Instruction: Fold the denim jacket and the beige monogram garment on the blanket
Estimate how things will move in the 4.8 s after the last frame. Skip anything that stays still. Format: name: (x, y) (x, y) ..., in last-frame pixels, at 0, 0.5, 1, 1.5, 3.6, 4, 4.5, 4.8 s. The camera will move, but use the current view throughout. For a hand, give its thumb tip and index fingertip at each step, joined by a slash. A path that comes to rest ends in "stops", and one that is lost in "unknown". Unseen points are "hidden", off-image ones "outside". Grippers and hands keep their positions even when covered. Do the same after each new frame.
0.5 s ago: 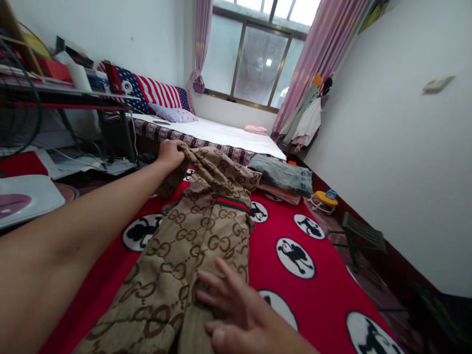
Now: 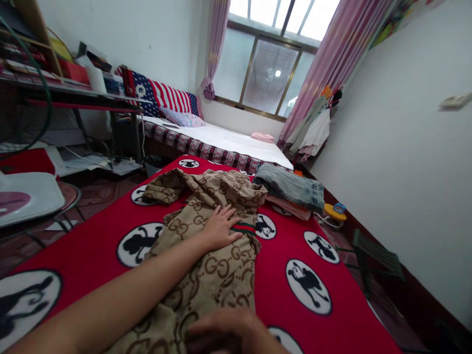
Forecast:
beige monogram garment: (210, 246) (215, 235) (211, 233) (210, 237) (199, 248) (208, 258) (209, 259) (216, 252)
left hand: (245, 233)/(244, 219) (241, 236)/(238, 221) (243, 237)/(242, 211) (242, 236)/(236, 212) (186, 192)/(188, 193) (192, 289)/(193, 273) (174, 294)/(177, 294) (208, 329)/(198, 316)

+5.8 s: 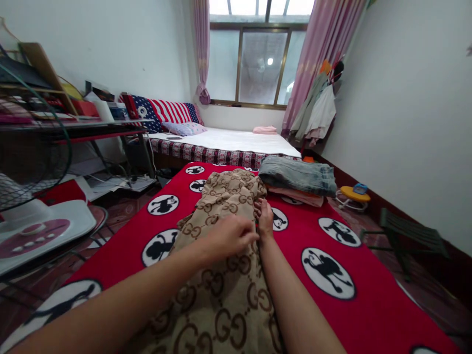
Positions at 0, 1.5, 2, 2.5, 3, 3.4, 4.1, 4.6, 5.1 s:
beige monogram garment: (225, 264) (230, 257) (218, 273) (214, 263) (227, 174) (230, 185) (227, 212) (235, 237) (237, 233)
left hand: (255, 240)/(250, 245) (230, 216)/(232, 213) (214, 238)/(226, 240) (140, 324)/(175, 301) unknown
right hand: (264, 199)/(258, 200) (251, 215)/(238, 203) (274, 292)/(243, 274) (254, 322)/(233, 295) (260, 163)/(267, 158) (241, 213)/(249, 198) (249, 256)/(252, 240) (269, 231)/(280, 215) (267, 222)/(265, 209)

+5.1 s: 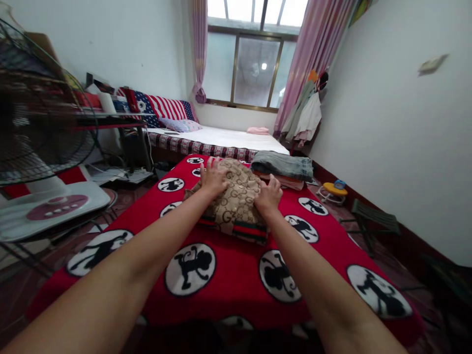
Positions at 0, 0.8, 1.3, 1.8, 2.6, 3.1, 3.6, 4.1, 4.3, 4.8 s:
left hand: (230, 181)/(228, 172) (239, 193)/(234, 185) unknown
right hand: (258, 192)/(256, 184) (266, 198)/(268, 194) (260, 179)/(261, 181) (254, 176)/(256, 180) (240, 187)/(242, 180) (240, 191)/(242, 187) (244, 188)/(250, 180) (252, 194)/(250, 192) (270, 197)/(266, 194) (269, 208)/(266, 207)

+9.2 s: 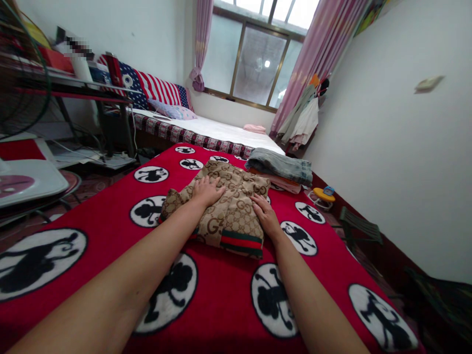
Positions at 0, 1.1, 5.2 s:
beige monogram garment: (226, 206) (226, 207) (183, 186)
folded denim jacket: (280, 166) (280, 166) (182, 160)
left hand: (225, 187)/(218, 178) (225, 187)/(218, 178) (152, 160)/(140, 152)
right hand: (253, 204)/(249, 198) (255, 202)/(251, 198) (207, 181)/(201, 180)

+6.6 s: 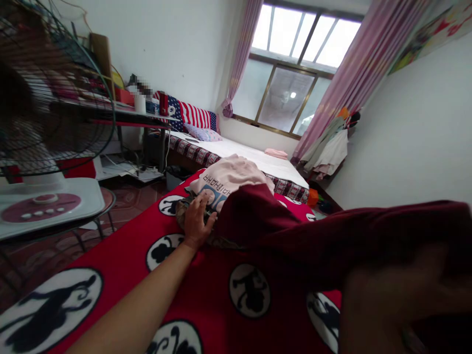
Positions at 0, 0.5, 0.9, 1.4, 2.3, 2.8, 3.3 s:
beige monogram garment: (182, 216) (182, 216) (182, 216) (186, 210) (208, 212) (195, 188) hidden
folded denim jacket: (214, 236) (226, 234) (228, 235) (233, 231) (207, 202) (202, 201) hidden
maroon zip jacket: (324, 246) (298, 283) (298, 283) (298, 283) (295, 278) (294, 278) (290, 274)
pink printed sweatshirt: (230, 177) (238, 189) (238, 191) (239, 189) (236, 179) (235, 179) hidden
left hand: (215, 212)/(210, 194) (216, 212)/(215, 196) (220, 218)/(218, 206) (218, 225)/(230, 212) (203, 177)/(213, 178) (240, 213)/(256, 195) unknown
right hand: (418, 236)/(468, 236) (241, 241)/(252, 224) (246, 231)/(260, 217) (256, 231)/(262, 227) (250, 233)/(248, 242) stops

